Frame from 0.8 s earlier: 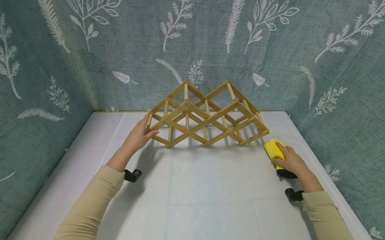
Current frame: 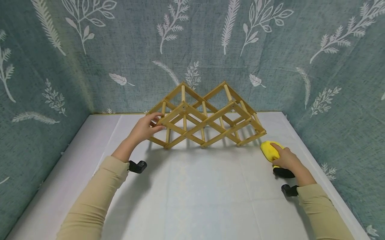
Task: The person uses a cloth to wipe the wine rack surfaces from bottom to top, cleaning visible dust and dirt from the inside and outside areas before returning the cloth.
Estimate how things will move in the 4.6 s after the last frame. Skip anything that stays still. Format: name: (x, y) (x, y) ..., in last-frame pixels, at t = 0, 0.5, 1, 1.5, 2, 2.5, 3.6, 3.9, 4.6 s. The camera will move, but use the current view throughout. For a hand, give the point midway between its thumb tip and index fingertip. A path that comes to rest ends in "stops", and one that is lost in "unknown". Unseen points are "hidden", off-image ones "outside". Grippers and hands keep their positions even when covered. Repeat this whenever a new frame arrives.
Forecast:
yellow cloth with black trim: (275, 157) (275, 157) (267, 159) (254, 161) (248, 158) (279, 142) (268, 145) (259, 147) (243, 151)
right hand: (267, 154) (267, 154) (259, 154) (243, 156) (239, 152) (272, 135) (261, 137) unknown

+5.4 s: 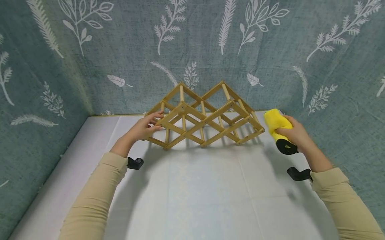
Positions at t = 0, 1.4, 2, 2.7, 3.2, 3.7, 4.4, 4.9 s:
yellow cloth with black trim: (279, 129) (276, 128) (232, 149) (256, 132) (248, 139) (209, 154) (229, 143) (262, 124)
right hand: (266, 124) (266, 121) (225, 142) (248, 126) (240, 132) (203, 149) (224, 136) (254, 120)

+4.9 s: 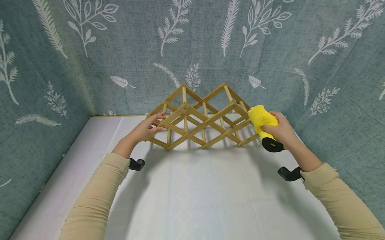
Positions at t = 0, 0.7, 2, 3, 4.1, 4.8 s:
yellow cloth with black trim: (265, 126) (204, 154) (267, 117) (213, 142) (259, 113) (192, 153)
right hand: (256, 121) (200, 148) (258, 115) (207, 137) (252, 108) (186, 148)

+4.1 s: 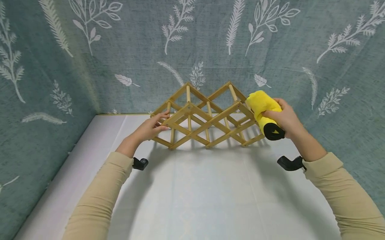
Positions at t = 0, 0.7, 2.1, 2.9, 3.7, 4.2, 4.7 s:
yellow cloth with black trim: (265, 113) (196, 153) (217, 133) (244, 122) (170, 159) (180, 146) (204, 130)
right hand: (257, 108) (190, 148) (212, 127) (236, 117) (166, 155) (175, 142) (200, 126)

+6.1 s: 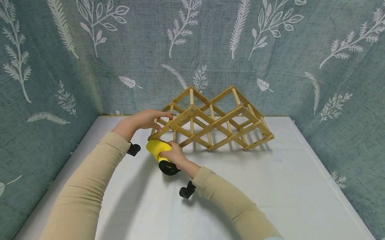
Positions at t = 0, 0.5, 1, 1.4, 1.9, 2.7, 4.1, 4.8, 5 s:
yellow cloth with black trim: (162, 155) (183, 140) (212, 117) (197, 139) (155, 159) (187, 132) (170, 157) (184, 140) (195, 133)
right hand: (158, 150) (179, 135) (208, 113) (191, 135) (152, 154) (183, 126) (163, 152) (177, 133) (187, 126)

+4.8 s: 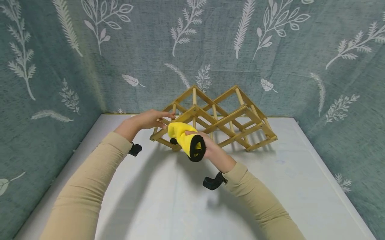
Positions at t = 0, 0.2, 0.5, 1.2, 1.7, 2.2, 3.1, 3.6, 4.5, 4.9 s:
yellow cloth with black trim: (186, 139) (198, 133) (206, 129) (239, 130) (265, 147) (293, 159) (304, 160) (304, 158) (297, 155) (300, 156)
wooden lattice wine rack: (214, 123) (214, 123) (214, 123) (214, 123) (214, 123) (214, 122) (200, 124) (179, 121) (169, 121) (171, 121)
left hand: (166, 123) (166, 123) (166, 123) (166, 123) (159, 123) (176, 115) (158, 112) (135, 112) (183, 104) (186, 103)
right hand: (179, 133) (190, 126) (199, 121) (233, 123) (259, 139) (286, 150) (298, 151) (298, 150) (292, 147) (295, 148)

